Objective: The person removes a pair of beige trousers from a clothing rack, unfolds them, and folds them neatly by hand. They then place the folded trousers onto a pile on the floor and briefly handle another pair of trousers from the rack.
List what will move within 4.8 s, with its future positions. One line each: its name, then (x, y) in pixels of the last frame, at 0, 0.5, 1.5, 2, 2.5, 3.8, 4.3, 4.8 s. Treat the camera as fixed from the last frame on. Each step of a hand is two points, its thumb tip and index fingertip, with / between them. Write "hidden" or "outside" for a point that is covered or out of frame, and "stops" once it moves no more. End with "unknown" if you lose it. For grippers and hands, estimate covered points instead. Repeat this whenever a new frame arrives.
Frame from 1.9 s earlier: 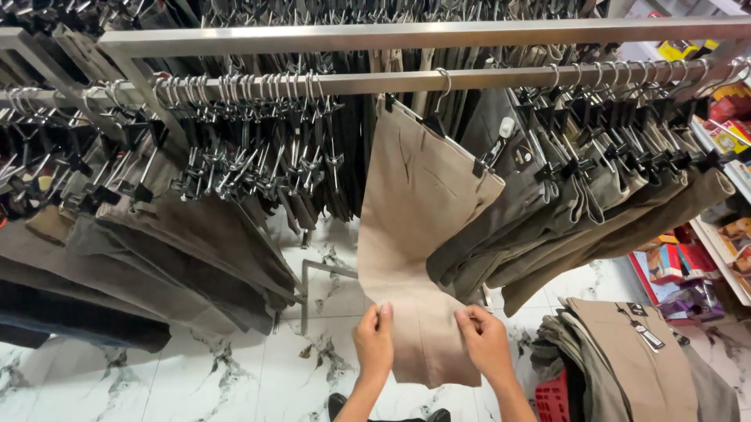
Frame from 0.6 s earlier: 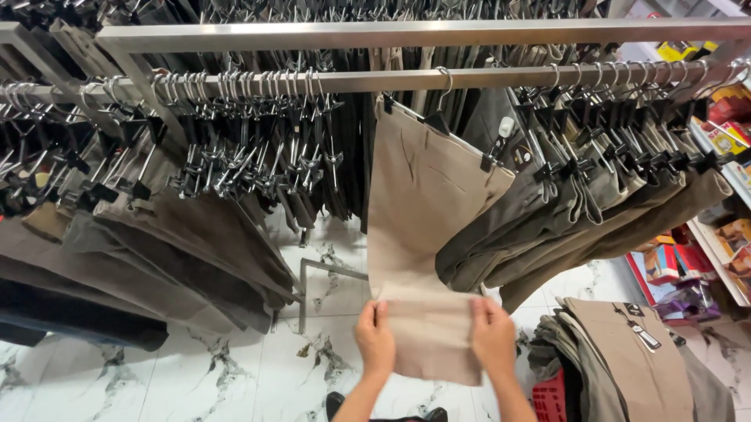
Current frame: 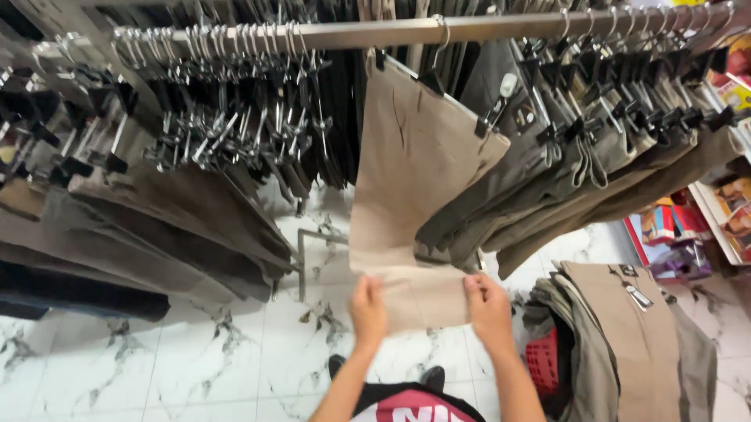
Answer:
beige trousers on a clip hanger: (405, 188) (416, 182) (416, 149) (417, 148) (438, 154) (468, 144) (465, 146) (479, 138)
right hand: (464, 282)/(463, 299) (466, 285)/(461, 297) (479, 122)/(485, 107) (463, 132)/(483, 127) (480, 130)/(495, 134) (499, 162)/(520, 157) (529, 201)/(533, 198) (516, 187)/(553, 187)

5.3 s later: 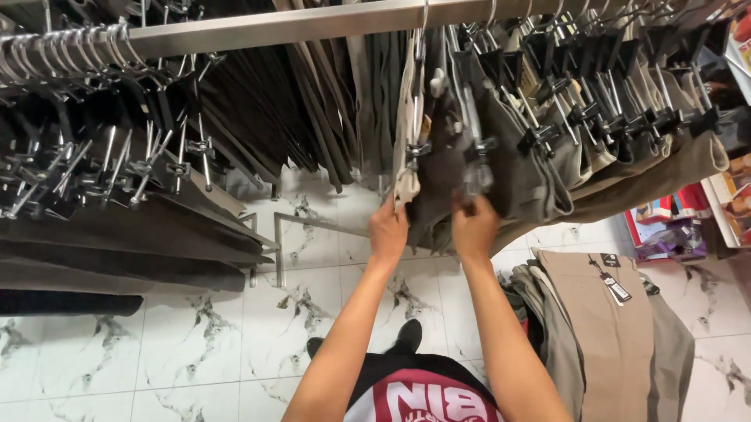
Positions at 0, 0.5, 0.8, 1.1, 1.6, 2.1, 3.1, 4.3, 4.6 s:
beige trousers on a clip hanger: (406, 147) (410, 147) (406, 142) (402, 140) (410, 143) (415, 145) (408, 153) (427, 161) (429, 153)
dark gray trousers with a white tag: (458, 152) (458, 145) (451, 147) (439, 146) (447, 143) (447, 151) (442, 157) hidden hidden
olive gray trousers on a clip hanger: (522, 176) (522, 176) (491, 180) (495, 177) (475, 188) (475, 188) (475, 188) hidden hidden
charcoal trousers on a clip hanger: (554, 182) (554, 182) (532, 185) (570, 183) (522, 179) (548, 174) (531, 194) hidden hidden
left hand: (396, 206)/(394, 195) (424, 206)/(417, 183) (411, 203)/(409, 187) (401, 206)/(398, 189) (413, 209)/(411, 192) (411, 210)/(410, 200) (415, 215)/(408, 202) (287, 360)/(292, 360) (296, 363)/(299, 364)
right hand: (462, 193)/(465, 198) (476, 230)/(494, 233) (488, 214)/(491, 214) (503, 219)/(504, 227) (509, 228)/(538, 220) (539, 214)/(541, 213) (536, 228)/(560, 222) (459, 138)/(478, 149) (502, 157)/(521, 143)

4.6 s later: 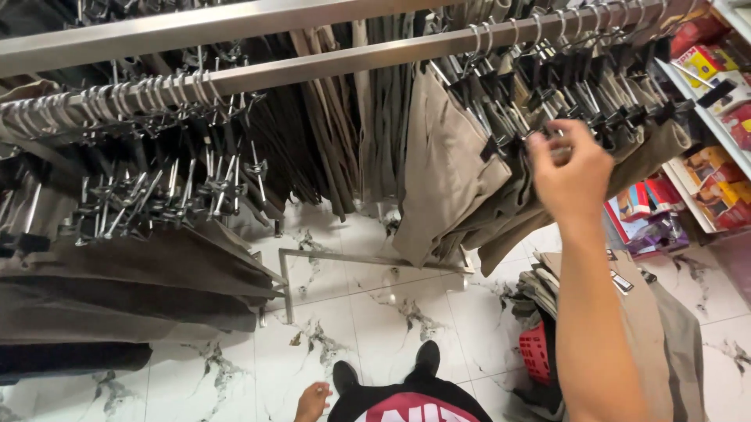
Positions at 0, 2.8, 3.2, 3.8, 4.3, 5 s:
empty black and metal clip hanger: hidden (251, 141) (204, 153) (252, 146) (265, 132) (307, 125)
left hand: (328, 383)/(330, 384) (273, 384)/(277, 384) (243, 268)/(243, 258) (217, 231)/(223, 218) (227, 207)/(245, 206) (209, 221)/(252, 225)
right hand: (522, 139)/(534, 128) (274, 183)/(276, 200) (196, 210)/(209, 168) (267, 163)/(277, 157) (277, 167)/(274, 173) (309, 172)/(326, 157)

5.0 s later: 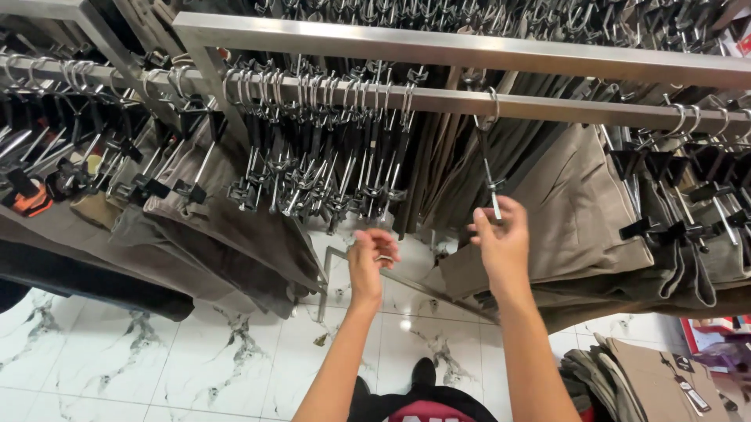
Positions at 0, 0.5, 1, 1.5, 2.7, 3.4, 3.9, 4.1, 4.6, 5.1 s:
empty black and metal clip hanger: (488, 164) (452, 156) stops
empty black and metal clip hanger: (399, 152) (400, 159) (400, 160) (412, 159) (416, 163) (420, 165) (416, 163) (414, 158) (428, 159) (446, 156)
left hand: (358, 227)/(390, 241) (396, 219)/(397, 219) (389, 217)/(391, 231) (388, 216)/(398, 223) (386, 222)/(385, 227) (385, 220)/(391, 233) (384, 215)/(391, 238) (380, 212)/(391, 234) (377, 210)/(392, 225) (378, 213)/(391, 223)
right hand: (480, 211)/(497, 200) (421, 218)/(423, 217) (392, 196)/(392, 202) (416, 202)/(424, 193) (433, 221)/(423, 245) (428, 224)/(402, 227) (421, 211)/(405, 215) (425, 208)/(413, 216) (438, 211)/(427, 221) (449, 210)/(440, 219)

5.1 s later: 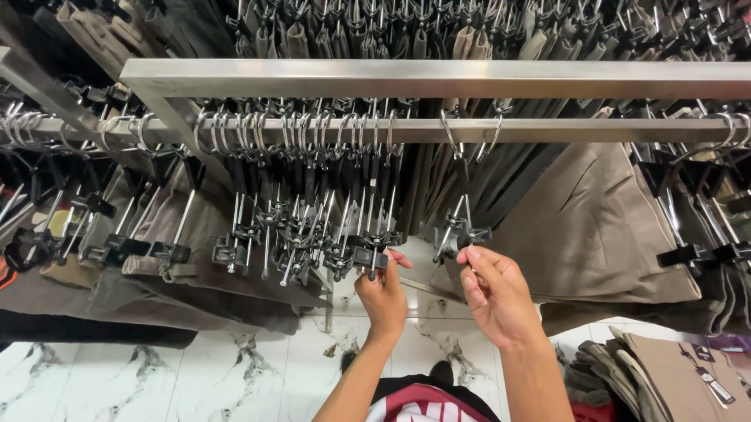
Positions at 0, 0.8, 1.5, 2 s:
empty black and metal clip hanger: (464, 191) (441, 194) (436, 197) (425, 191)
left hand: (388, 254)/(403, 263) (383, 263)/(391, 276) (411, 264)/(407, 271) (387, 320)/(386, 310)
right hand: (470, 250)/(460, 261) (436, 254)/(424, 265) (479, 237)/(474, 262) (445, 233)/(432, 237)

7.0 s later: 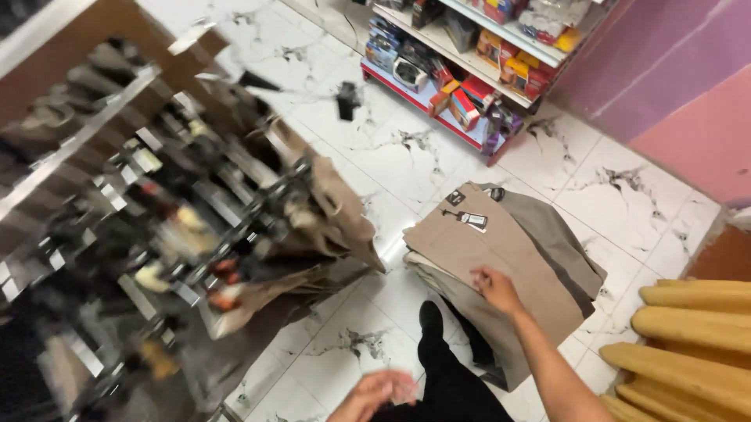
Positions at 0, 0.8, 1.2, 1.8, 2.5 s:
folded beige trousers with tags: (493, 258) (489, 228) (479, 225) (480, 218) (483, 230)
left hand: (396, 383)/(415, 374) (435, 226)/(415, 237) (416, 232)/(405, 235) (423, 214)/(414, 221) (432, 232)/(418, 232)
right hand: (478, 278)/(472, 273) (484, 176)/(487, 166) (477, 189)/(473, 185) (495, 184)/(499, 182) (486, 188)/(497, 165)

